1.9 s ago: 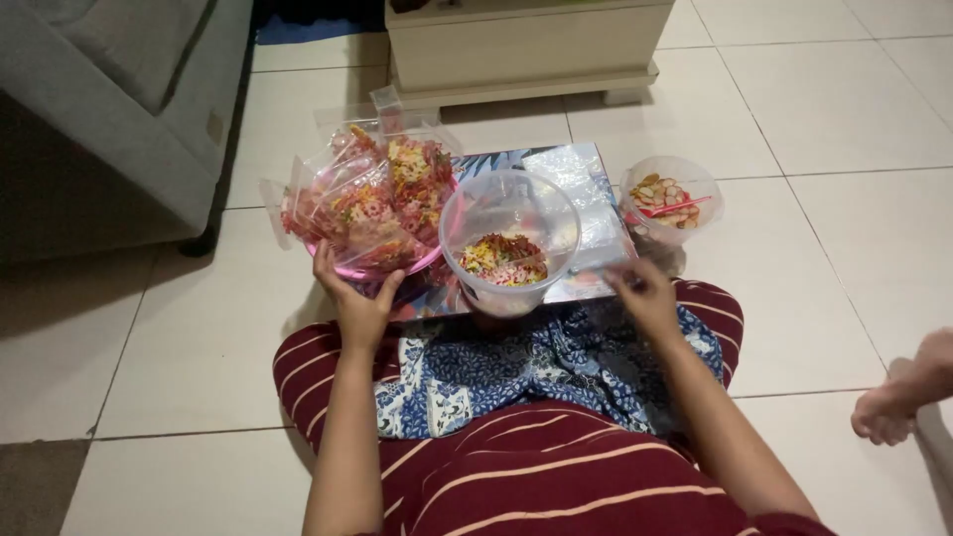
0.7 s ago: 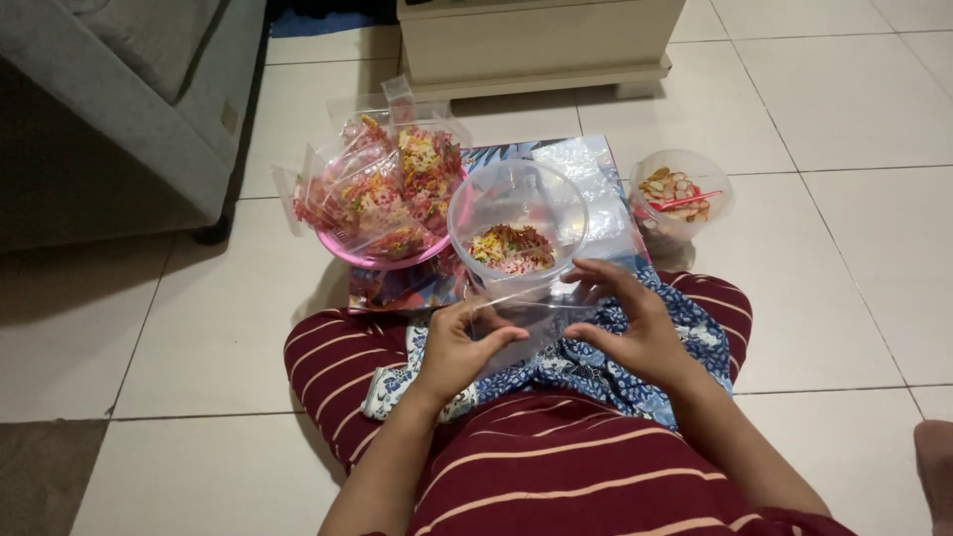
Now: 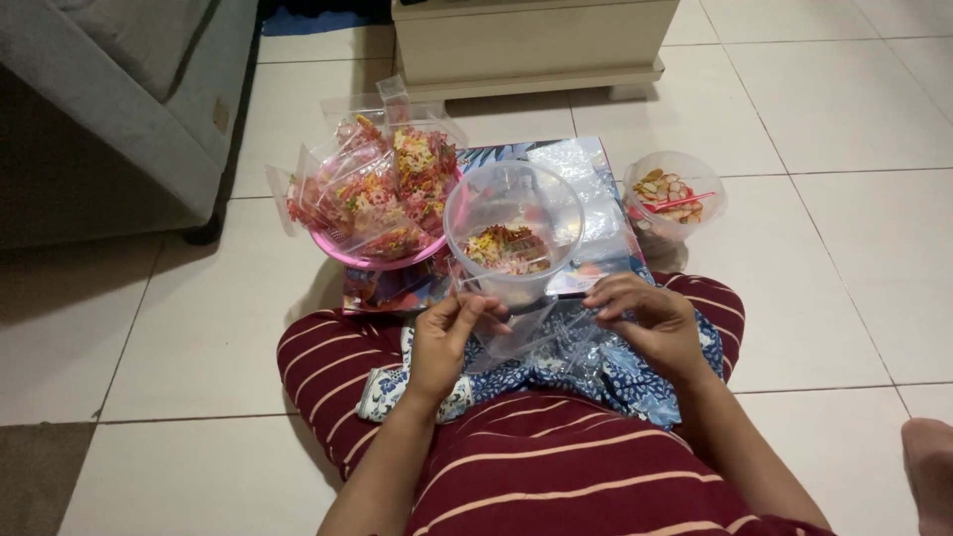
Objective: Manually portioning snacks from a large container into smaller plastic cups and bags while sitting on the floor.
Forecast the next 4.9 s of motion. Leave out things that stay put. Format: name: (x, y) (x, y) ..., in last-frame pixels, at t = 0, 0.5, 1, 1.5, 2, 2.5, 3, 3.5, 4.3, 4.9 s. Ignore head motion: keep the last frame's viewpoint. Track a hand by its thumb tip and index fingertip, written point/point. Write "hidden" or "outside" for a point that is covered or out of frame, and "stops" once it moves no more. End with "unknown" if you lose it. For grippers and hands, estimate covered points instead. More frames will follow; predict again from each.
small clear plastic bag: (536, 320) (585, 333) (716, 209) (608, 233) (585, 213) (708, 161) (535, 335) (534, 299) (527, 311) (518, 318)
left hand: (480, 298)/(496, 302) (528, 365)/(541, 341) (474, 339)/(482, 340) (476, 335)/(482, 337) (476, 338)/(482, 340) (484, 342)/(488, 338) (512, 337)/(521, 332) (506, 311)/(484, 321) (518, 299)/(513, 303) (573, 378)/(549, 301)
right hand: (594, 325)/(598, 318) (624, 300)/(633, 261) (764, 223)/(776, 222) (637, 238)/(658, 221) (602, 189)/(603, 181) (746, 206)/(765, 190) (585, 291)/(581, 272) (591, 269)/(589, 251) (544, 267)/(553, 259) (539, 300)/(522, 297)

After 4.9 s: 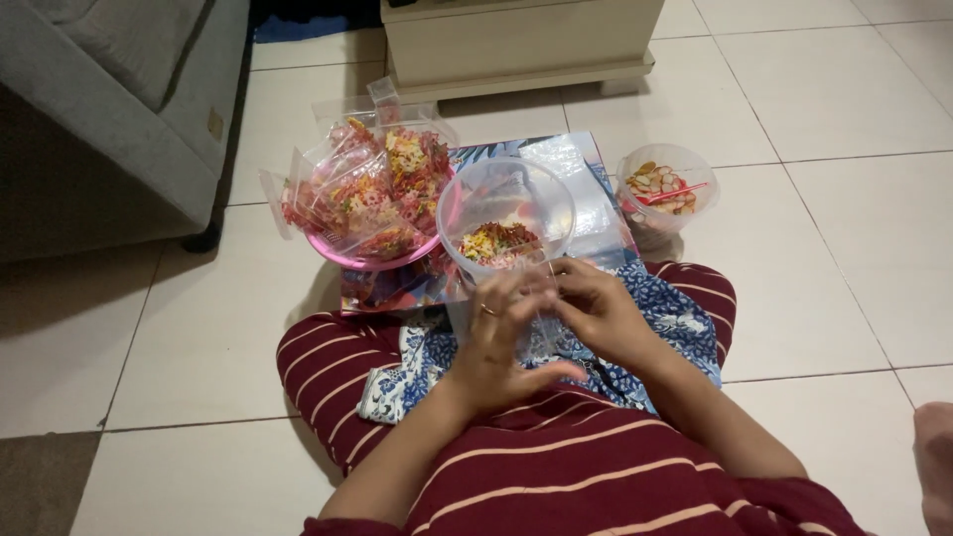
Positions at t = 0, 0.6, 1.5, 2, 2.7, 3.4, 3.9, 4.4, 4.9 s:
small clear plastic bag: (524, 316) (516, 316) (510, 367) (517, 376) (509, 342) (522, 302) (525, 347) (525, 356) (527, 360)
large clear snack tub: (505, 228) (505, 228) (505, 228) (505, 228) (513, 222) (514, 227) (516, 245) (514, 250) (516, 255)
left hand: (583, 375)/(555, 297) (525, 341)/(499, 268) (522, 423)/(536, 335) (523, 413)/(537, 350) (516, 374)/(509, 319) (535, 327)/(518, 269) (533, 355)/(520, 309) (531, 360)/(518, 318) (533, 360)/(518, 318)
right hand: (545, 297)/(527, 294) (545, 300)/(548, 304) (527, 408)/(523, 398) (521, 408)/(513, 406) (539, 279)/(533, 272) (563, 280)/(552, 263) (570, 317)/(560, 307) (525, 263)/(531, 262) (535, 254)/(538, 250)

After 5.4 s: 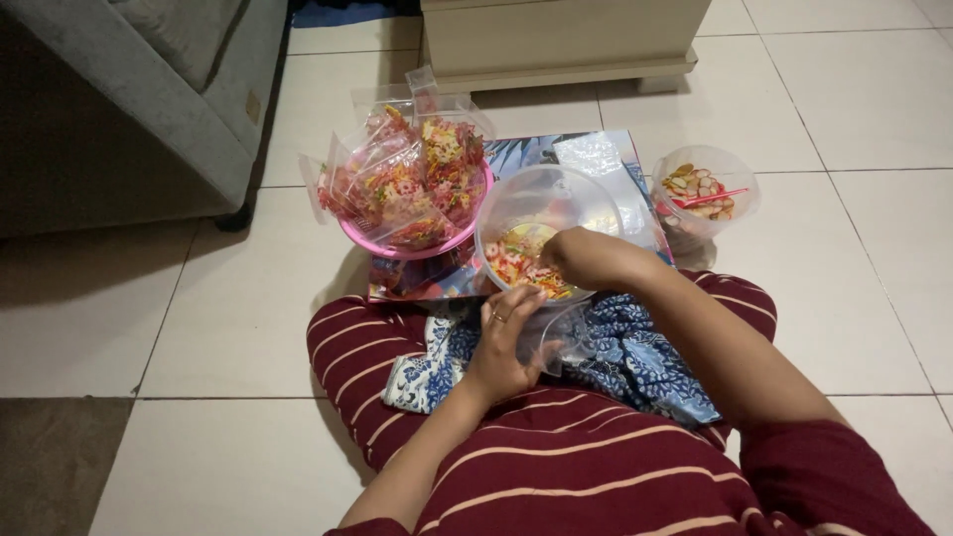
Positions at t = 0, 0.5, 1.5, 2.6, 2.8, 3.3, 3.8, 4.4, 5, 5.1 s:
small clear plastic bag: (552, 341) (510, 296) (502, 309) (494, 299) (496, 299) (494, 302) (505, 307) stops
clear plastic spoon: hidden (562, 214) hidden (552, 215) (556, 232) hidden hidden (532, 237) (562, 198) (564, 195)
left hand: (561, 346)/(546, 298) (542, 319)/(504, 263) (535, 339)/(497, 285) (530, 317)/(488, 274) (532, 314)/(490, 271) (529, 320)/(490, 277) (537, 330)/(500, 284) stops
right hand: (556, 266)/(547, 269) (623, 230)/(600, 218) (568, 218)/(568, 219) (587, 206)/(570, 205) (595, 219)/(577, 219) (596, 227)/(599, 230) (551, 252)/(547, 251) (565, 225)/(547, 222) (605, 201)/(592, 192) (606, 198)/(594, 190)

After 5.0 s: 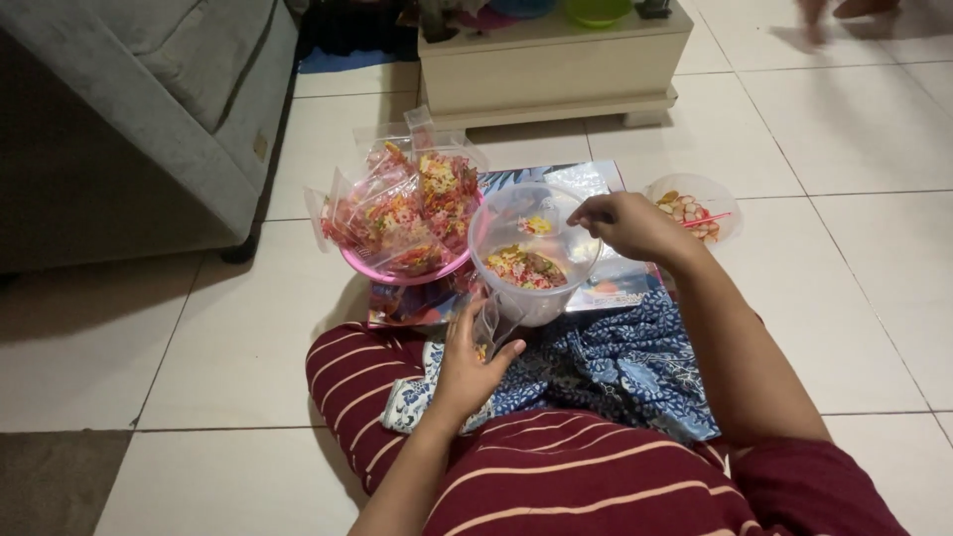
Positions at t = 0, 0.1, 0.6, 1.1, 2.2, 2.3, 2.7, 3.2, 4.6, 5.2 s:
clear plastic spoon: (545, 225) (545, 222) (518, 308) hidden (531, 251) (534, 251) (535, 246) hidden (542, 249) (523, 259)
right hand: (584, 227)/(572, 220) (584, 224)/(573, 218) (561, 297)/(548, 301) (553, 245)/(553, 250) (566, 238)/(552, 236) (573, 241)/(558, 237) (568, 234)/(563, 237) (552, 286)/(539, 287) (579, 240)/(570, 243) (550, 269)/(543, 268)

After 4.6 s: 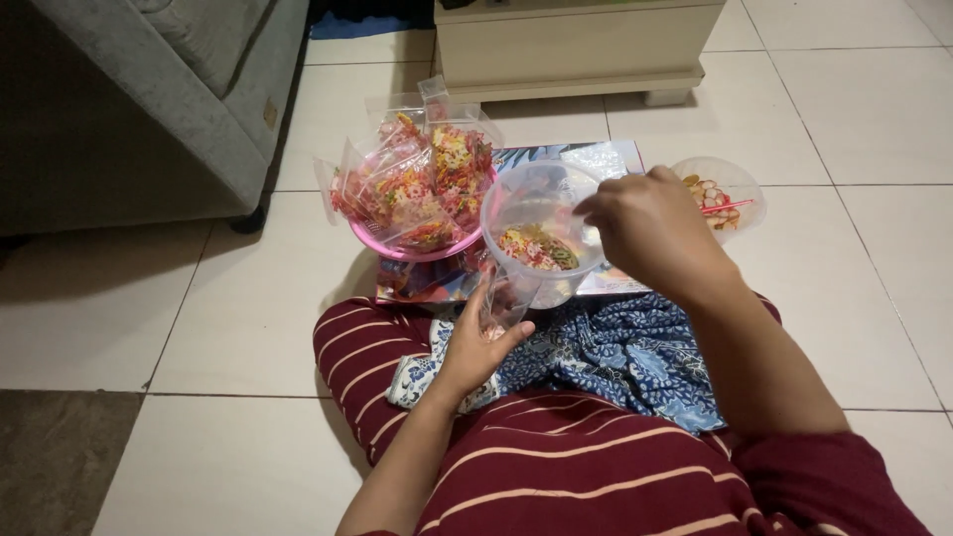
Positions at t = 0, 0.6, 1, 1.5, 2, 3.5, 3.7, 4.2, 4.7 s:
clear plastic spoon: (555, 228) (534, 238) (525, 243) (532, 218) (541, 242) (540, 223) (537, 225) (529, 231) (541, 207)
right hand: (594, 220)/(584, 222) (561, 250)/(554, 248) (543, 240)/(533, 240) (581, 212)/(563, 213) (590, 229)/(569, 233) (556, 215)/(550, 211) (567, 227)/(567, 220) (544, 232)/(536, 229) (588, 213)/(570, 206)

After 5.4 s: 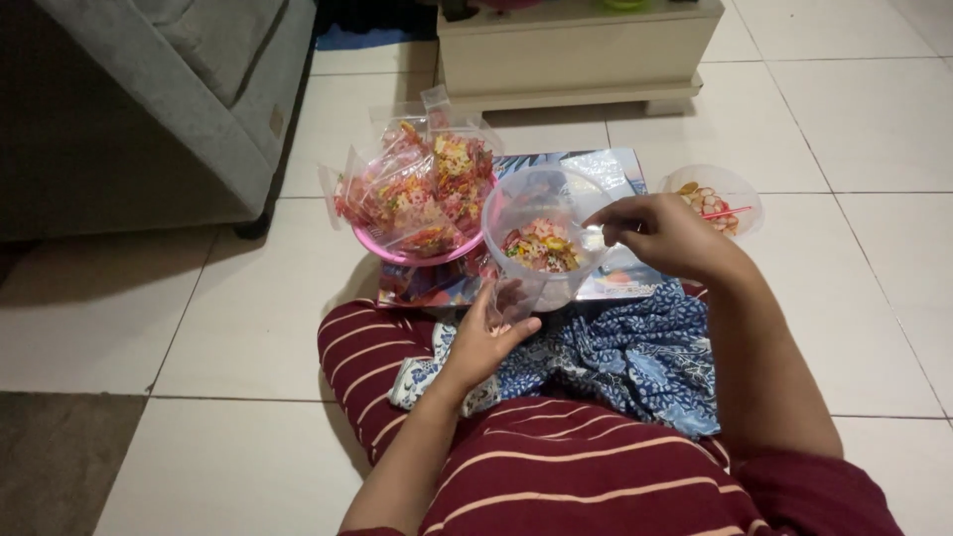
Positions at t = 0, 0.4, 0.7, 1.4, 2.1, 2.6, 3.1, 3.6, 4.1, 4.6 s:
small clear plastic bag: (511, 301) (520, 303) (502, 307) (493, 310) (494, 305) (500, 307) (495, 311) (498, 318) (498, 318) (499, 311)
clear plastic spoon: (555, 228) (542, 282) (559, 228) (549, 225) (537, 221) (524, 278) (524, 259) (524, 246) (530, 223) (550, 232)
left hand: (543, 323)/(515, 279) (552, 338)/(518, 285) (540, 336)/(508, 289) (524, 336)/(491, 292) (526, 326)/(495, 283) (535, 331)/(499, 286) stops
right hand: (610, 235)/(588, 223) (594, 271)/(580, 272) (599, 242)/(592, 233) (554, 257)/(542, 256) (593, 221)/(570, 217) (566, 266)/(557, 271) (567, 249)/(568, 244) (540, 258)/(538, 259) (566, 226)/(555, 223) (611, 229)/(581, 222)

